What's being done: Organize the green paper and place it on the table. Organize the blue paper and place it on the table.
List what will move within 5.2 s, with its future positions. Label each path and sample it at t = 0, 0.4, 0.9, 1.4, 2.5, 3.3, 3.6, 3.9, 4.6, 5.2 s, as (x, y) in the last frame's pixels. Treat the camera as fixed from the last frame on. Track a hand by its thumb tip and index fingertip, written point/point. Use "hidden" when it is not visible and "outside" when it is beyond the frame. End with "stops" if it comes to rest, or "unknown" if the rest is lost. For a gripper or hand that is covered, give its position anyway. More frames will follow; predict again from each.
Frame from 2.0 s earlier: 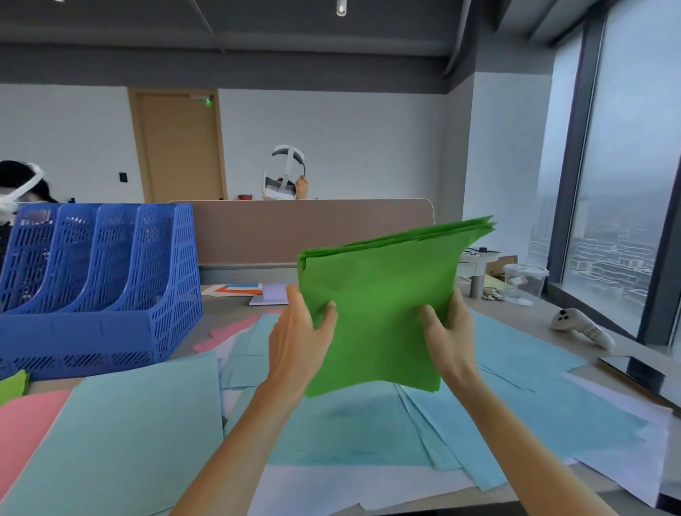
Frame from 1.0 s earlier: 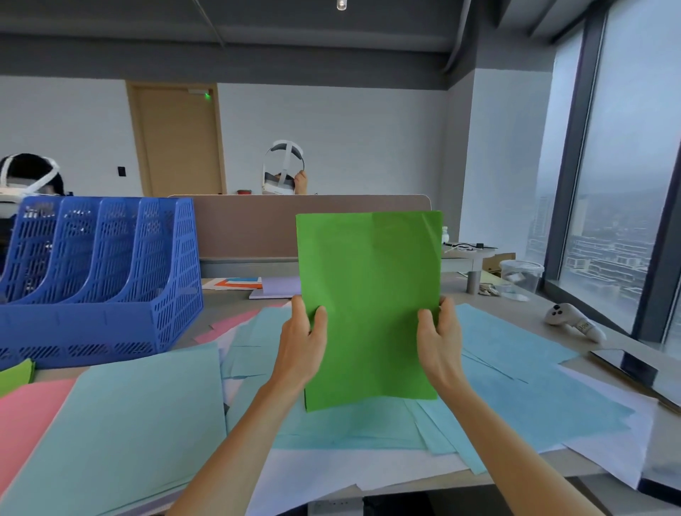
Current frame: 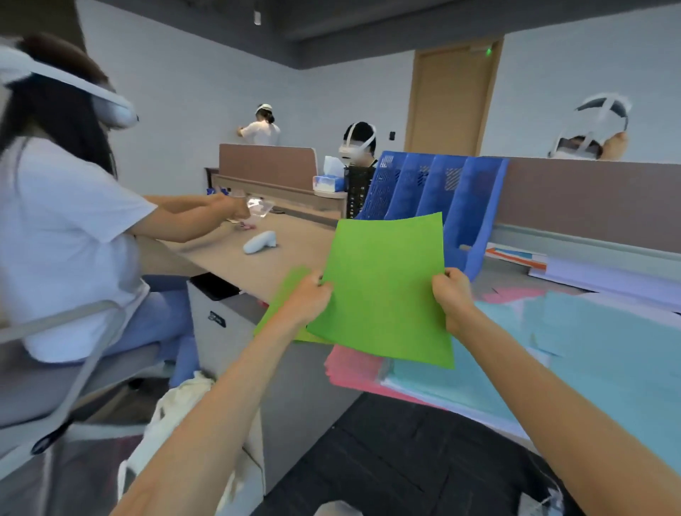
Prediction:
green paper stack: (385, 287) (337, 301) (342, 312) (336, 312) (315, 300) (316, 298) (307, 292) stops
pile of pink, white and blue paper: (426, 378) (426, 378) (426, 378) (426, 378) (426, 378) (449, 282) (426, 336) (419, 345) (401, 346) (401, 346)
light blue paper stack: (596, 351) (596, 351) (596, 351) (596, 351) (596, 351) (596, 351) (596, 351) (596, 351) (596, 351) (611, 371)
left hand: (329, 286)/(344, 279) (280, 290)/(287, 290) (281, 303)/(277, 295) (271, 299)/(265, 292) (341, 308)/(350, 308) (325, 316)/(340, 313) (323, 322)/(339, 316) (346, 305)/(363, 303) (547, 342)/(550, 346) (582, 354)/(587, 355)
right hand: (437, 283)/(429, 274) (364, 280)/(365, 272) (367, 292)/(369, 288) (368, 294)/(369, 294) (396, 406)/(422, 374) (498, 330)/(497, 335) (441, 396)/(442, 389) (432, 392)/(434, 358) (640, 412)/(649, 386) (642, 447)/(661, 440)

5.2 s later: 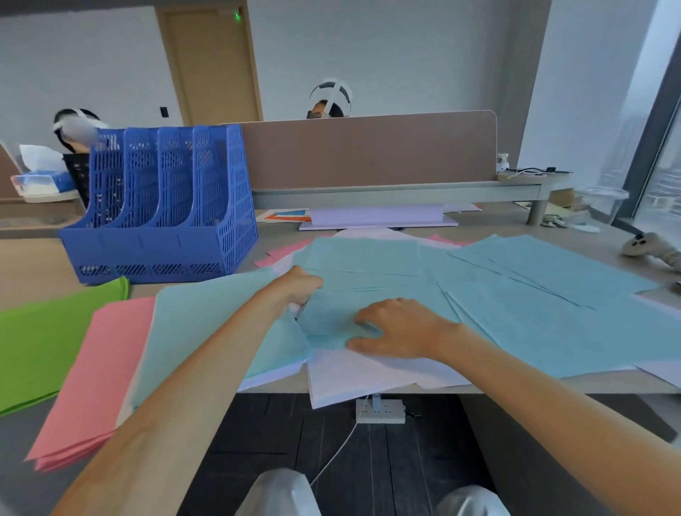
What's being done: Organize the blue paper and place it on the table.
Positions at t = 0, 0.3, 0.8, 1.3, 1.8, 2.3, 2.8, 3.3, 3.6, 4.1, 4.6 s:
light blue paper stack: (367, 285) (359, 277) (365, 269) (370, 279) (366, 266) (365, 252) (383, 228) (431, 206) (409, 263) (411, 261) (401, 241)
left hand: (316, 287)/(317, 287) (302, 275)/(302, 274) (299, 280)/(316, 262) (342, 228)/(298, 248) (344, 261)/(342, 253) (352, 251)/(351, 240) (350, 219)/(337, 211) (336, 260)/(323, 255) (345, 257)/(326, 261) (352, 257)/(345, 269) (311, 233)/(316, 228)
right hand: (351, 342)/(368, 328) (393, 312)/(374, 300) (386, 314)/(375, 302) (382, 285)/(385, 261) (367, 271)/(368, 273) (391, 255)/(390, 252) (420, 226)/(417, 222) (454, 235)/(457, 230) (451, 266)/(447, 261) (451, 266)/(447, 264) (438, 245)/(434, 242)

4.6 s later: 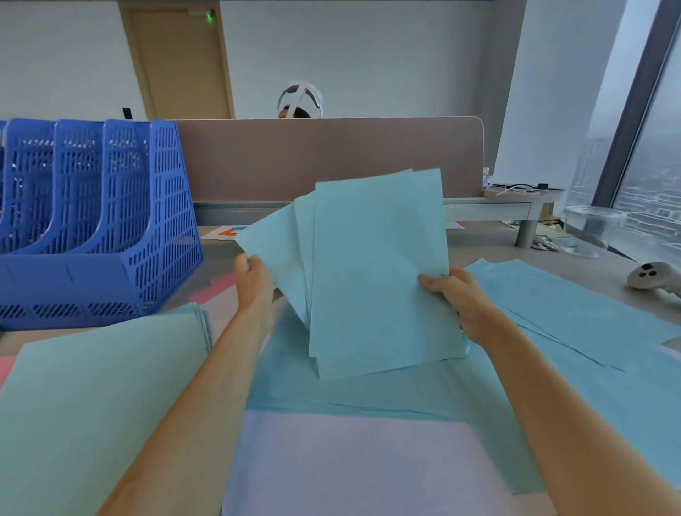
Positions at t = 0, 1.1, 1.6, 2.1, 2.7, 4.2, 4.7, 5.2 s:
light blue paper stack: (372, 275) (365, 338) (375, 296) (367, 267) (363, 311) (357, 219) (359, 256) (369, 286)
left hand: (257, 261)/(263, 255) (303, 300)/(299, 302) (282, 277)/(288, 266) (276, 270)/(276, 261) (255, 294)/(236, 288) (288, 215)/(283, 203) (275, 225)/(270, 220) (290, 242)/(281, 261)
right hand: (420, 280)/(415, 274) (420, 320)/(422, 306) (433, 294)/(423, 288) (423, 284)/(413, 274) (431, 306)/(423, 300) (399, 233)/(415, 207) (417, 241)/(430, 220) (425, 257)/(432, 238)

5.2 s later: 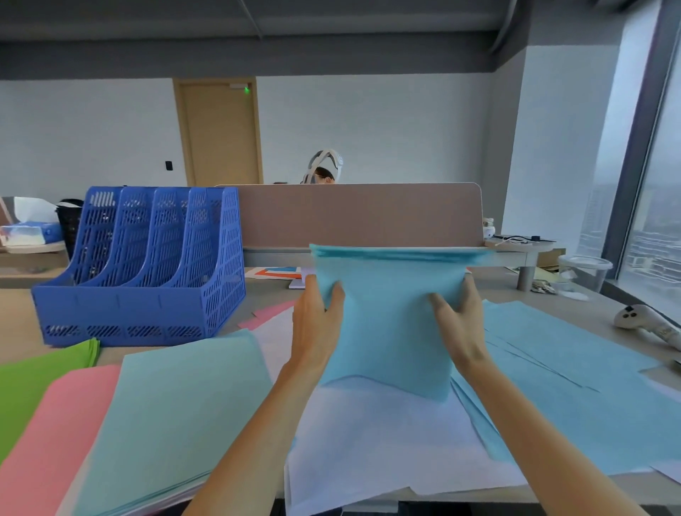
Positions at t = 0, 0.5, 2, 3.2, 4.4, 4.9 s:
light blue paper stack: (389, 317) (385, 289) (218, 397) stops
light blue paper stack: (564, 381) (564, 381) (564, 381) (560, 389) (507, 380) (492, 370)
left hand: (336, 281)/(330, 295) (337, 311)/(335, 307) (169, 381)/(158, 368) (458, 352)/(462, 349) (429, 336)/(425, 338) (408, 304)/(434, 332)
right hand: (432, 294)/(436, 281) (425, 314)/(427, 300) (271, 354)/(284, 334) (501, 355)/(507, 344) (545, 366)/(538, 364) (513, 350)/(520, 359)

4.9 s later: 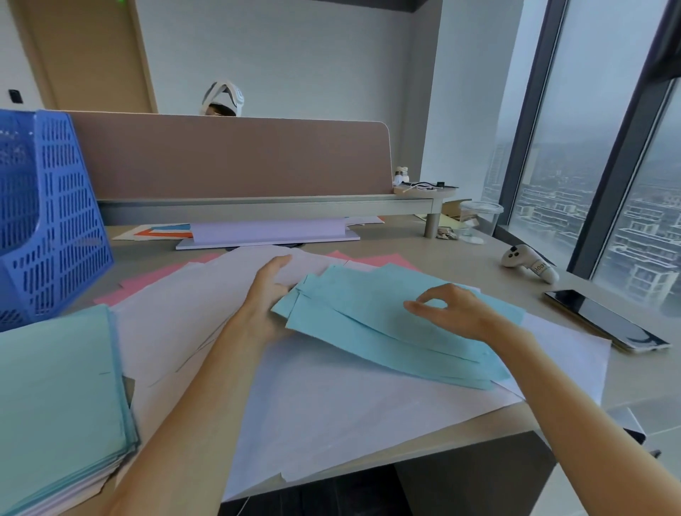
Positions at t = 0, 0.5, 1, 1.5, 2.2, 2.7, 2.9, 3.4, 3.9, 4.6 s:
light blue paper stack: (394, 319) (391, 317) (377, 314) (371, 312) (365, 319) (383, 331) (387, 330) (397, 323) (399, 235) (397, 224)
left hand: (298, 259)/(329, 288) (311, 249)/(335, 267) (297, 284)/(280, 283) (318, 280)/(315, 276) (322, 307)/(313, 288) (340, 295)/(341, 293) (344, 293)/(345, 290) (338, 303)/(338, 297) (340, 252)/(339, 244) (339, 218)/(323, 213)
right hand: (408, 299)/(417, 307) (401, 303)/(411, 301) (396, 306)/(411, 303) (386, 315)/(398, 293) (401, 306)/(417, 309) (401, 314)/(428, 306) (406, 316)/(432, 309) (421, 306)/(422, 292) (437, 252)/(443, 229) (416, 235)/(421, 221)

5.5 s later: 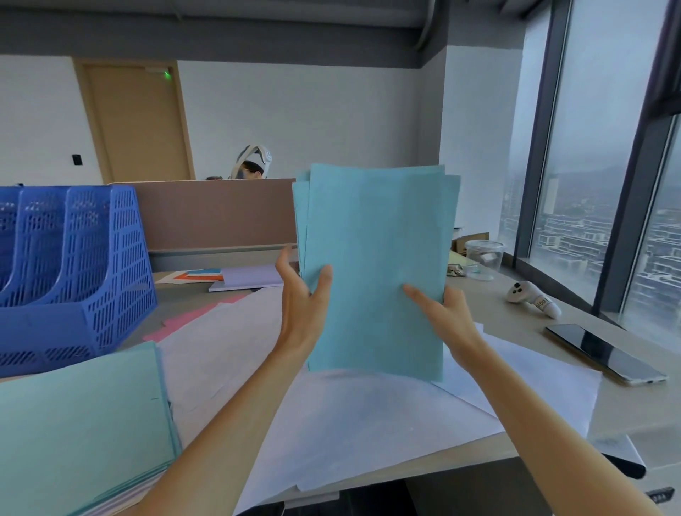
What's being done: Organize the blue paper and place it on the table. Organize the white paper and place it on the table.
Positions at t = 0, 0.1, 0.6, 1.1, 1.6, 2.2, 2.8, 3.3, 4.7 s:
light blue paper stack: (375, 271) (372, 289) (370, 293) (323, 283) (54, 388) (32, 444) (47, 448) (41, 451) (41, 451)
white paper sheets: (319, 404) (319, 404) (319, 404) (319, 404) (319, 404) (319, 404) (319, 404) (319, 404) (286, 337)
left hand: (326, 267)/(297, 247) (323, 266)/(290, 245) (317, 279)/(308, 275) (267, 301)/(268, 295) outside outside outside (125, 397)/(132, 372) (317, 345)/(310, 349)
right hand: (406, 289)/(404, 286) (407, 292)/(402, 288) (405, 300)/(403, 287) (367, 298)/(358, 295) (145, 351)/(140, 335) (108, 386)/(128, 351) (131, 394)/(149, 365) (219, 370)/(218, 353) (326, 307)/(323, 327)

